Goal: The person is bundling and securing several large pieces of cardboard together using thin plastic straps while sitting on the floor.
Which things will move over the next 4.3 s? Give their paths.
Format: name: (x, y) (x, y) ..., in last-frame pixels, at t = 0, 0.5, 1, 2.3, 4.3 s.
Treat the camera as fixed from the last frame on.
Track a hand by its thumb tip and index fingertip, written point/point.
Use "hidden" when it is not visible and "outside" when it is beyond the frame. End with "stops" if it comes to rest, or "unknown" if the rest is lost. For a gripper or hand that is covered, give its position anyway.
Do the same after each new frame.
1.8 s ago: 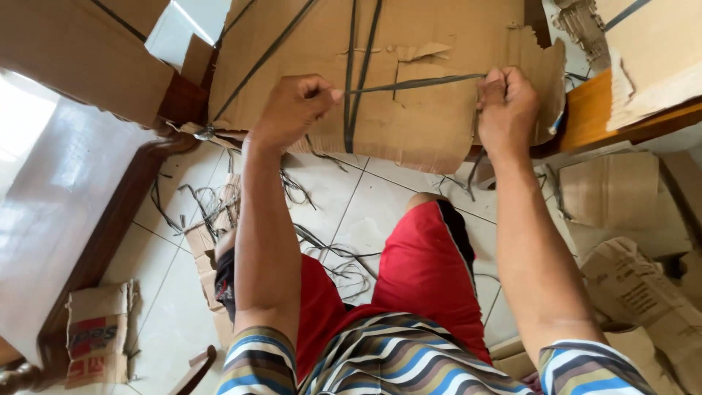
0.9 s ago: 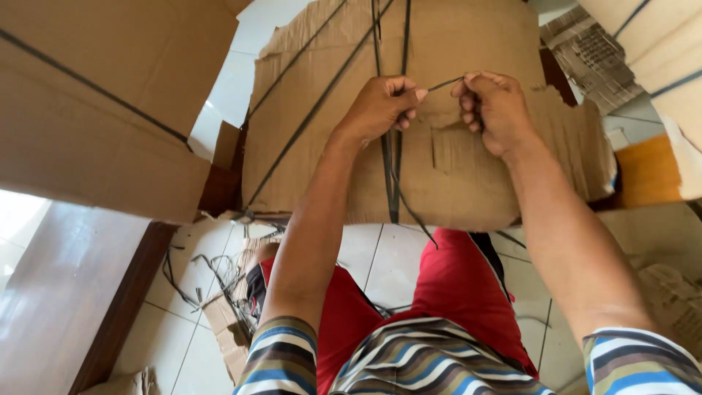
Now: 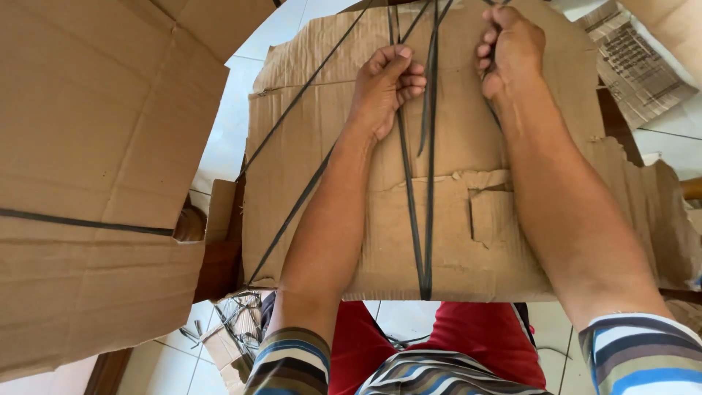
long knotted black strap: (432, 55) (461, 40) (490, 62) (463, 72) (454, 33)
left hand: (410, 52)/(412, 53) (419, 58)/(422, 55) (434, 66)/(440, 59) (441, 60)/(446, 61) (428, 54)/(433, 48)
right hand: (496, 9)/(486, 15) outside outside outside unknown

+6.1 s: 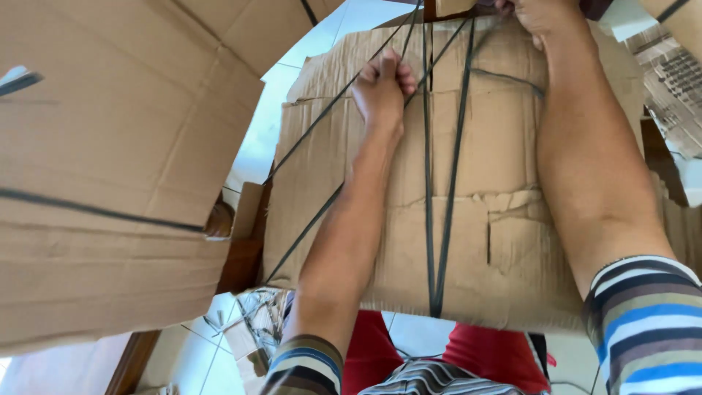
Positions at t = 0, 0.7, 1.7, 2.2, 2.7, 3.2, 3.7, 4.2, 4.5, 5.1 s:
long knotted black strap: (483, 72) (530, 115) (608, 263) (586, 220) (595, 169) (589, 142) (580, 143) (601, 175) (593, 231) (544, 237)
left hand: (390, 52)/(405, 64) (483, 214)/(490, 228) (674, 345)/(667, 355) (628, 253)/(633, 258) (656, 190)/(666, 199) outside/(689, 202) outside/(701, 210) (679, 232)/(667, 242) (653, 278)/(645, 285) (570, 269)/(578, 294)
right hand: (518, 3)/(501, 12) (600, 212)/(577, 203) (669, 385)/(633, 384) (680, 367)/(653, 368) (697, 365)/(669, 363) outside outside outside outside (650, 330)/(649, 329)

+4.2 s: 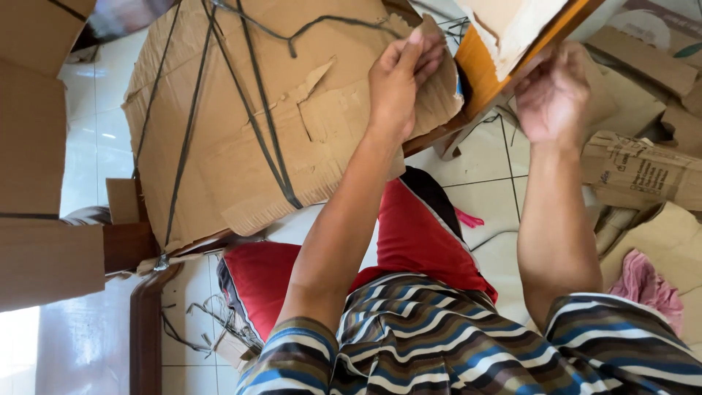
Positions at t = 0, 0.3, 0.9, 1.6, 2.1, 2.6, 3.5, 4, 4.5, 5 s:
long knotted black strap: (356, 22) (369, 67) (355, 96) (375, 105) (382, 94) (393, 102) (401, 106) (402, 109) (403, 115) (390, 119)
left hand: (418, 32)/(424, 47) (413, 75)/(420, 86) (371, 106)/(389, 123) (411, 124)/(418, 130) (433, 118)/(437, 133) (434, 127)/(437, 148) (438, 123)/(446, 138) (434, 123)/(446, 136) (429, 129)/(438, 145) (425, 142)/(435, 158)
right hand: (552, 54)/(557, 49) (558, 119)/(563, 118) (482, 133)/(482, 133) (491, 135)/(480, 140) (443, 138)/(435, 155) (477, 163)/(468, 166) (433, 170)/(427, 180) (434, 180)/(430, 194) (443, 184)/(439, 198) (466, 163)/(457, 161)

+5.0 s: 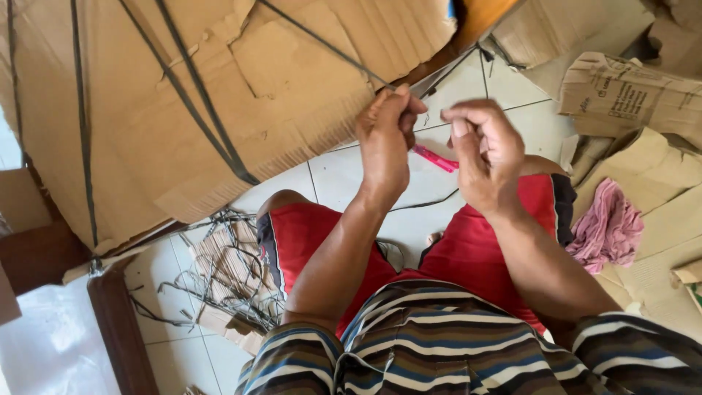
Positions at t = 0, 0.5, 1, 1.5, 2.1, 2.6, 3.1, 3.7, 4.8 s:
long knotted black strap: (356, 65) (350, 31) (378, 23) (370, 30) (360, 26) (360, 25) (356, 32) (357, 37) (371, 46)
left hand: (403, 92)/(417, 113) (420, 99)/(422, 94) (424, 87)/(421, 104) (416, 61)/(415, 80) (419, 65)/(425, 81) (422, 64)/(431, 76) (419, 69)/(421, 89) (411, 83)/(417, 82) (421, 86)/(425, 98)
right hand: (456, 119)/(444, 116) (397, 63)/(388, 65) (438, 52)/(430, 61) (434, 63)/(440, 73) (426, 81)/(424, 86) (430, 70)/(425, 75) (444, 84)/(455, 65) (458, 78)/(455, 55) (436, 80)/(428, 68)

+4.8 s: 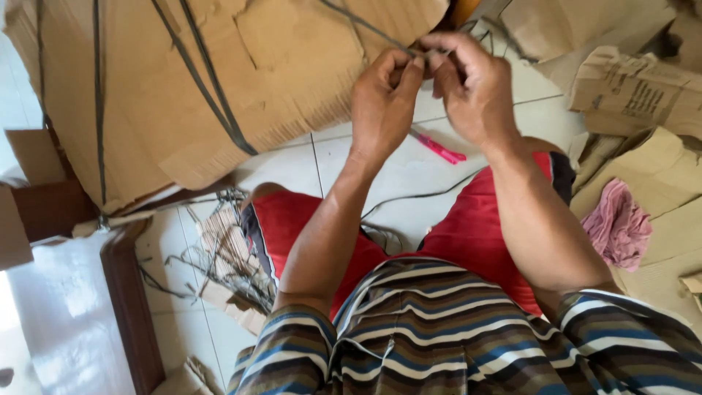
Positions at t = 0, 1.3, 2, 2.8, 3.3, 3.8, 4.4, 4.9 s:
long knotted black strap: (384, 36) (297, 16) (271, 28) stops
short black strap: hidden hidden hidden (491, 19) (491, 19) (466, 37) outside (545, 2)
thin black strap: hidden hidden hidden (524, 33) (548, 22) (507, 53) stops
left hand: (416, 63)/(420, 76) (370, 57)/outside (378, 49)/outside (328, 69)/(314, 101) (359, 40)/(347, 20) (348, 45)/(345, 38) (342, 75)/(328, 62) (378, 13)/(356, 0)
right hand: (431, 57)/(424, 45) (571, 125)/(573, 106) (579, 156)/(582, 142) (558, 51)/(559, 50) (607, 16)/(598, 12) (492, 37)/(481, 33) outside (568, 1)/(562, 11)

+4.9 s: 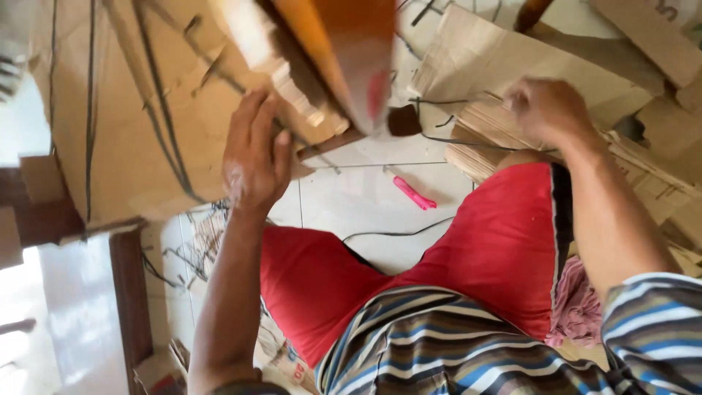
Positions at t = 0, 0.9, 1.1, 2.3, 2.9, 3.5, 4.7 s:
long knotted black strap: (225, 77) (225, 77) (279, 144) (178, 130) (180, 129) (172, 128) (188, 114)
short black strap: (494, 97) (308, 190) (305, 177) (248, 134) (248, 115) (230, 125) (247, 107)
left hand: (283, 132)/(274, 112) (291, 210)/(297, 208) (286, 196)/(291, 194) (240, 138)/(245, 146) (236, 127)/(234, 133) (233, 116)/(245, 124) (249, 112)/(245, 110)
right hand: (515, 99)/(512, 105) (354, 156)/(350, 157) (334, 169)/(336, 162) (252, 122)/(245, 121) (260, 87)/(275, 116) (228, 138)/(225, 130) (247, 102)/(247, 108)

